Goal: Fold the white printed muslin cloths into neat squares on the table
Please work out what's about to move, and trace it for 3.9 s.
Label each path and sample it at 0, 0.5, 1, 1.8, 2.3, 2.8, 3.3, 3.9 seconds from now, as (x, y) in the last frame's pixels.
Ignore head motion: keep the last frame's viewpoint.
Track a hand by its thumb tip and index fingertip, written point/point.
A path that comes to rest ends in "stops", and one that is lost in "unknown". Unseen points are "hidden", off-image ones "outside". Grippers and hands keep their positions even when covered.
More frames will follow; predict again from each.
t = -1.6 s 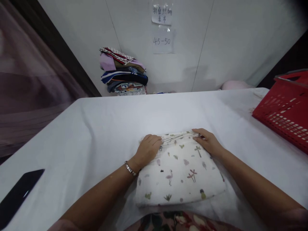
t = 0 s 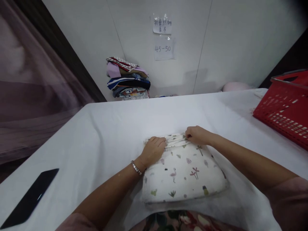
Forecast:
left hand: (162, 146)/(165, 147) (165, 142)/(163, 144) (169, 141)/(166, 140) (172, 142)/(166, 145) (191, 135)/(190, 136) (192, 133)/(193, 135) (193, 132)/(196, 129) (193, 133)/(196, 127)
right hand: (189, 138)/(188, 140) (189, 134)/(188, 136) (187, 135)/(184, 137) (196, 138)/(191, 138) (198, 138)/(197, 128) (199, 136)/(200, 126) stops

